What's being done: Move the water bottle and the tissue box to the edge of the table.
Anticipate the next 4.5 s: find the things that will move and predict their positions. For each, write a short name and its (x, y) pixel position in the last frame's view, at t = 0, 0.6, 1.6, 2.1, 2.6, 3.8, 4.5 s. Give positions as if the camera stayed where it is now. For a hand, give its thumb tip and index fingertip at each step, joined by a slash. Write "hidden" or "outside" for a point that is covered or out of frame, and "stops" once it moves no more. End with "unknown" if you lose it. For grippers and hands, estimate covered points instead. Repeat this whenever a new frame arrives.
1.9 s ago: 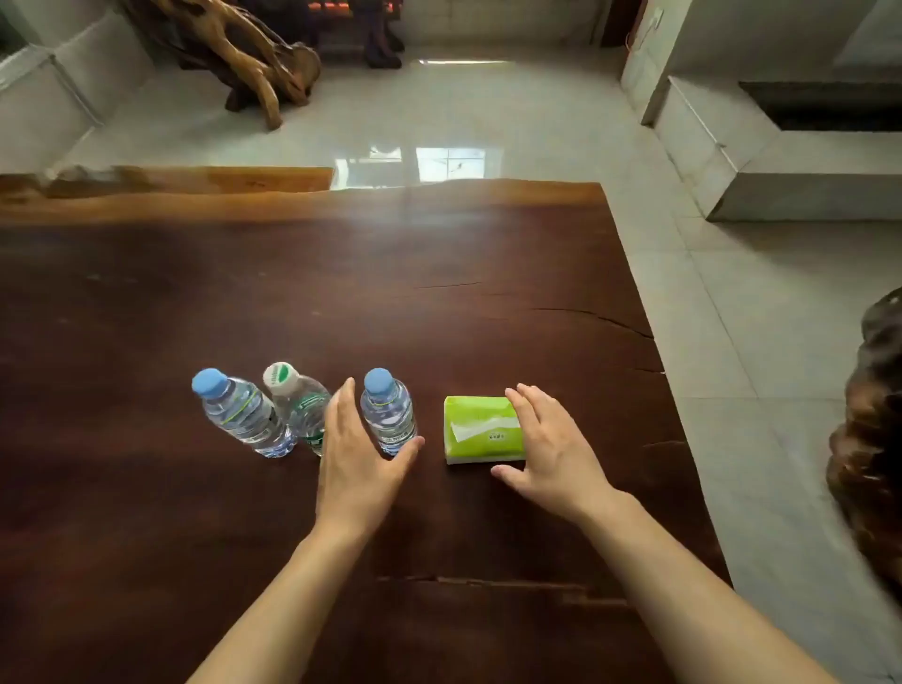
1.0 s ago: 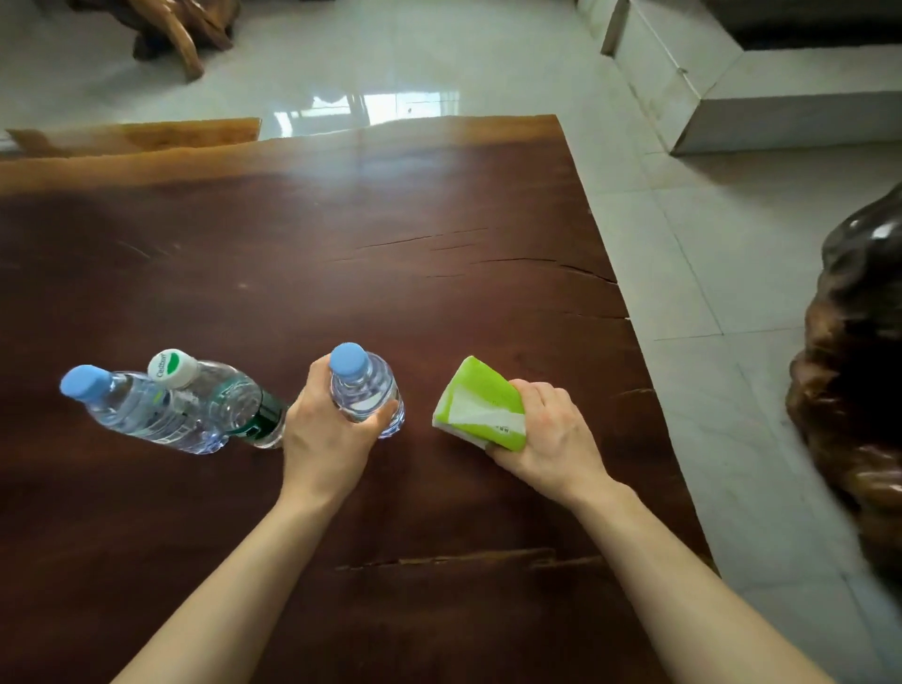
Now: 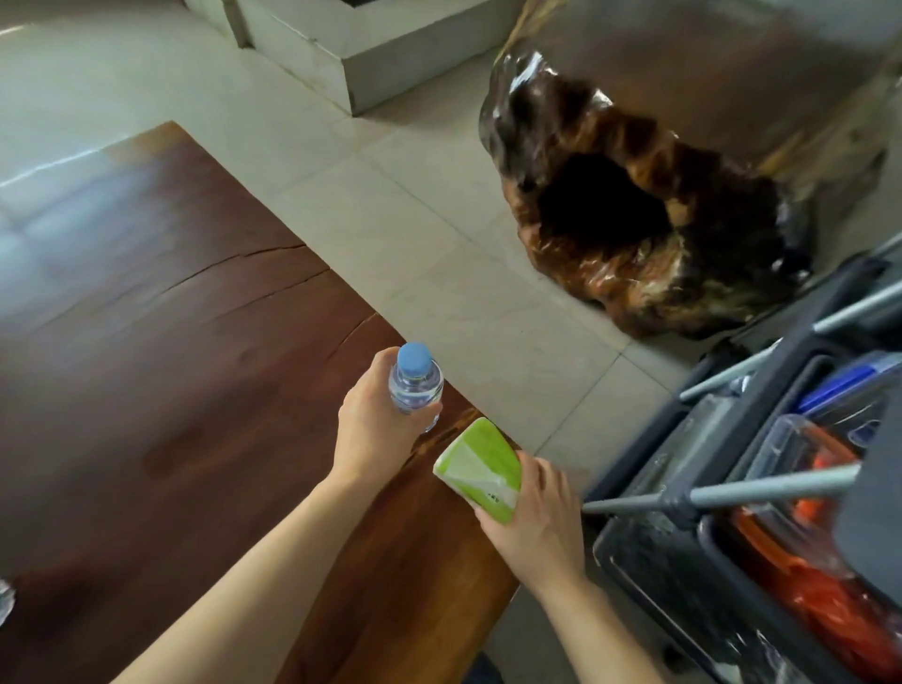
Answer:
blue-capped water bottle: outside outside outside outside outside (287, 293) (284, 302)
white-capped water bottle with green label: (6, 601) (6, 601) (6, 601) outside (133, 435) (358, 329) (345, 332)
left hand: (441, 402)/(411, 356) (416, 428)/(359, 359) outside outside outside (298, 315)/(272, 282) (230, 455)/(223, 436)
right hand: (472, 504)/(516, 457) (466, 514)/(525, 422) outside outside (44, 501)/(74, 431) (315, 342)/(367, 315) (303, 464)/(334, 423)

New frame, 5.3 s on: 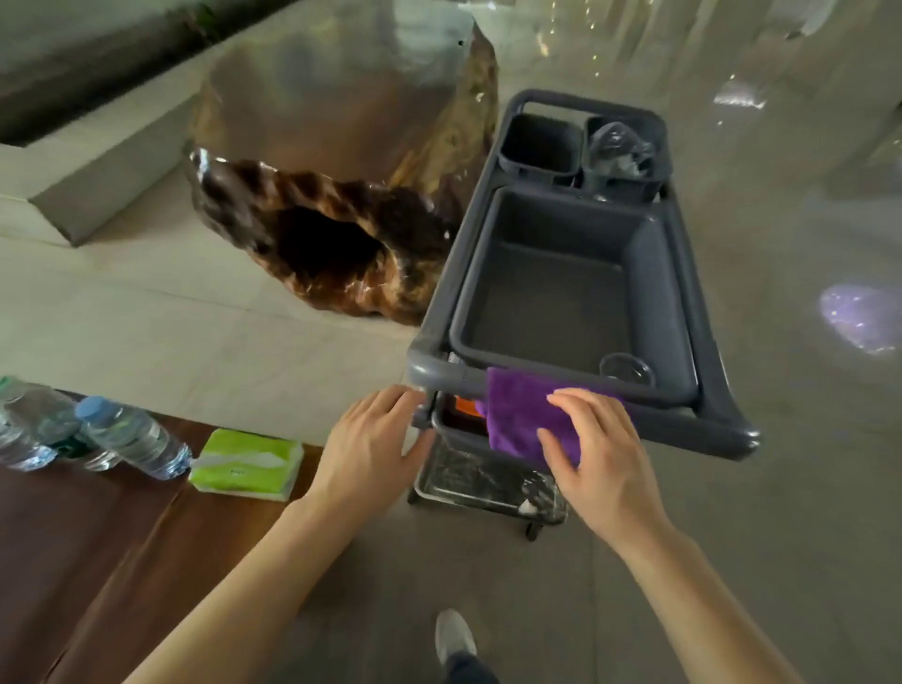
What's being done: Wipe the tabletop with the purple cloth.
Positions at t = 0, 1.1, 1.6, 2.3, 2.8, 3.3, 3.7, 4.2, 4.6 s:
purple cloth: (533, 415) (482, 329) (166, 608) outside (145, 660) outside (113, 676) outside outside
left hand: (426, 438)/(420, 409) (406, 294)/(414, 289) (102, 649)/(66, 654) outside outside outside outside outside outside
right hand: (547, 430)/(556, 398) (530, 286)/(517, 298) (171, 509)/(175, 502) (154, 631)/(132, 600) outside/(94, 677) outside outside outside outside

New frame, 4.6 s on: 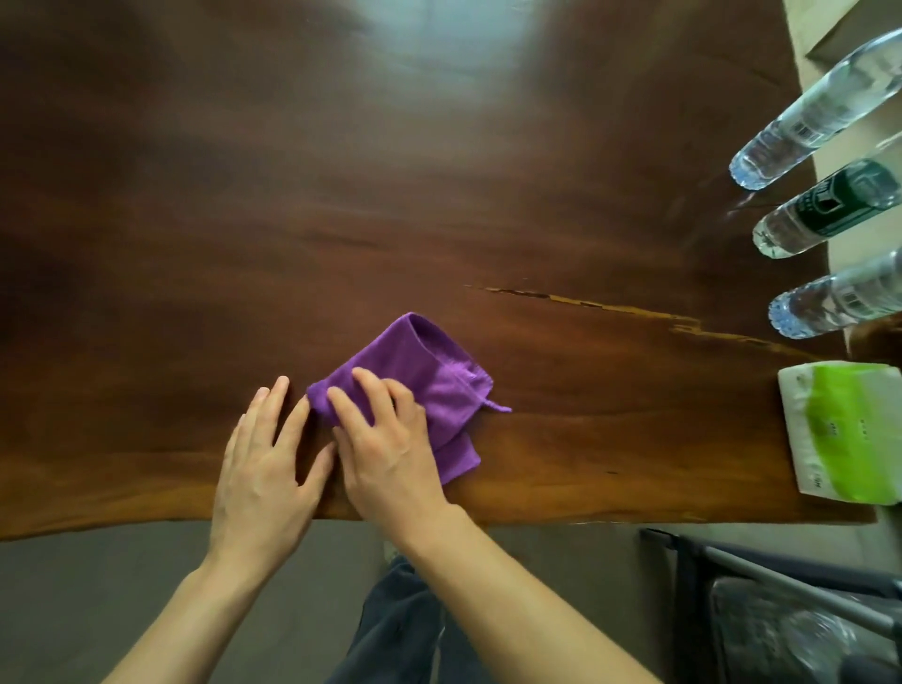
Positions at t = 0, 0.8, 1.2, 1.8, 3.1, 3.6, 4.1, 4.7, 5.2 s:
green tissue pack: (847, 432) (847, 432) (847, 432) (847, 432) (847, 432) (847, 432) (847, 432) (847, 432) (842, 408)
purple cloth: (411, 395) (590, 417) (638, 277) (438, 237) (547, 264) (547, 400) (530, 422) (516, 449) (516, 449)
left hand: (330, 447)/(306, 398) (342, 412)/(319, 373) (377, 272)/(357, 229) (374, 280)/(344, 233) (353, 294)/(332, 253) (383, 412)/(365, 352) (407, 446)/(393, 390) (711, 399)/(716, 355) (887, 338)/(887, 249)
right hand: (346, 428)/(340, 391) (558, 416)/(565, 383) (650, 234)/(663, 217) (387, 210)/(395, 189) (552, 225)/(553, 202) (531, 395)/(544, 364) (514, 436)/(542, 398) (899, 510)/outside (815, 428)/outside

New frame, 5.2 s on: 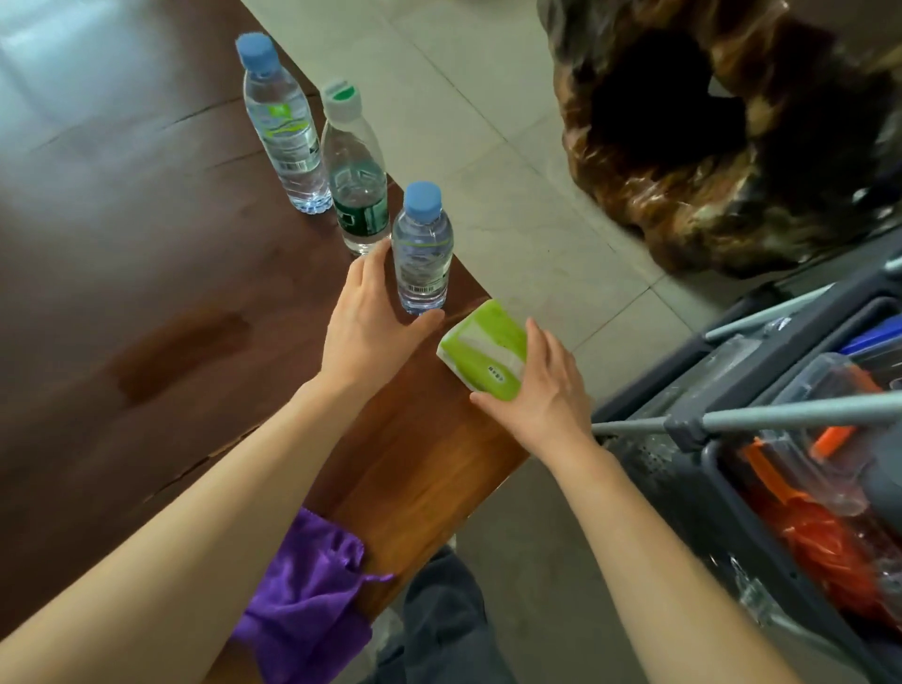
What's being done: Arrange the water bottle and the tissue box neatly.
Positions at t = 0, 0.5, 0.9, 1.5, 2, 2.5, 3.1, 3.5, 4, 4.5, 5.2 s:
blue-capped water bottle: (423, 251) (404, 259) (259, 339) outside outside outside stops
green tissue pack: (488, 353) (487, 349) (433, 380) (201, 352) (174, 314) (179, 306) stops
blue-capped water bottle: (286, 130) (286, 130) (286, 130) (286, 130) (286, 130) (286, 130) (286, 130) (286, 130) (288, 130) (265, 254) outside
white-capped water bottle with green label: (357, 172) (357, 172) (357, 172) (357, 172) (357, 172) (357, 172) (357, 172) (359, 180) (361, 182) (372, 243) (69, 472)
left hand: (441, 311)/(393, 241) (434, 281)/(391, 257) (298, 360)/(242, 333) (14, 400)/outside (21, 345)/outside (46, 409)/outside (188, 314)/(172, 301) (292, 176)/(231, 129) (311, 144)/(267, 105) (294, 267)/(241, 229) outside
right hand: (472, 393)/(536, 319) (482, 383)/(517, 330) (432, 419)/(454, 345) (228, 386)/(200, 321) (201, 332)/(154, 283) (203, 345)/(167, 269) (354, 248)/(370, 229) (329, 213)/(378, 148) (329, 200)/(366, 154) (336, 271)/(376, 224) (40, 538)/(51, 440)

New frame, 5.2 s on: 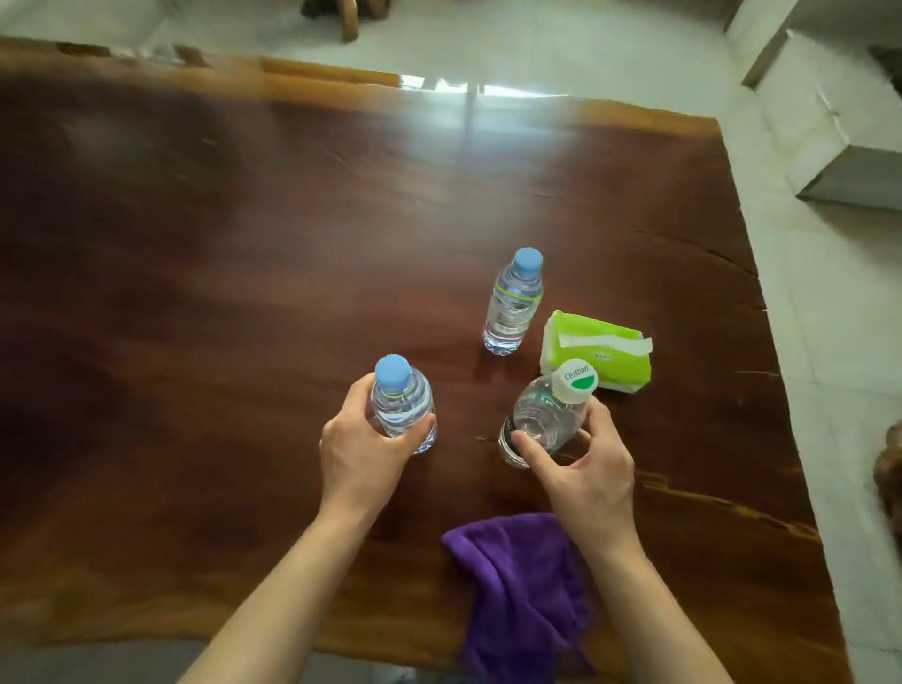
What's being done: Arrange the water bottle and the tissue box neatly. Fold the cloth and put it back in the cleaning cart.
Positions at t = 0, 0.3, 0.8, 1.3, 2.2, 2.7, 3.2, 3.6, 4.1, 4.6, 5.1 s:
blue-capped water bottle: (402, 403) (351, 336) (356, 275) (358, 276) stops
white-capped water bottle with green label: (545, 415) (462, 339) (438, 280) (433, 279) (435, 290) stops
purple cloth: (521, 592) (521, 592) (521, 592) (521, 592) (521, 592) (521, 592) (504, 579) (501, 581) (498, 585) (513, 587) (636, 619)
left hand: (432, 420)/(391, 381) (379, 345)/(339, 320) (381, 285)/(345, 260) (382, 291)/(345, 263) (364, 417)/(350, 365) (466, 542)/(457, 492) (474, 541)/(445, 544) (472, 537)/(451, 536) (461, 526)/(450, 515) (478, 539)/(479, 499) (627, 609)/(658, 584)
right hand: (515, 438)/(557, 392) (433, 357)/(474, 318) (415, 295)/(456, 267) (410, 295)/(454, 266) (484, 449)/(504, 403) (598, 583)/(618, 537) (548, 550)/(561, 540) (540, 534)/(542, 533) (541, 544)/(548, 534) (577, 584)/(569, 536) outside/(742, 674)

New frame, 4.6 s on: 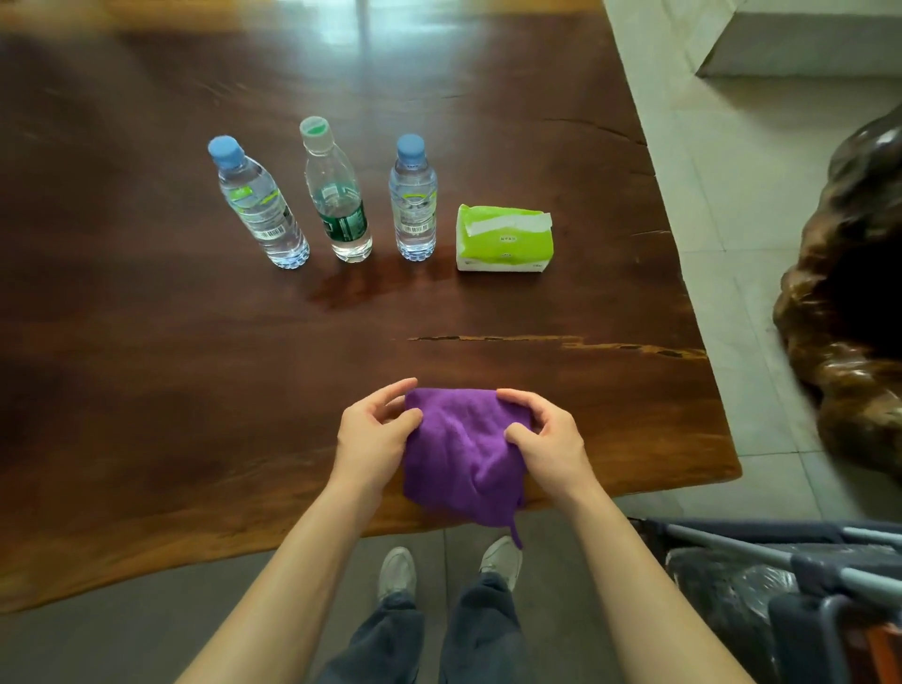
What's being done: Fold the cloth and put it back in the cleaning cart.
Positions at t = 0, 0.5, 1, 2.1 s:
purple cloth: (465, 454) (553, 435) (894, 670) outside
left hand: (418, 412)/(414, 379) (531, 415)/(548, 384) outside outside
right hand: (510, 429)/(499, 394) (614, 476)/(625, 441) outside outside

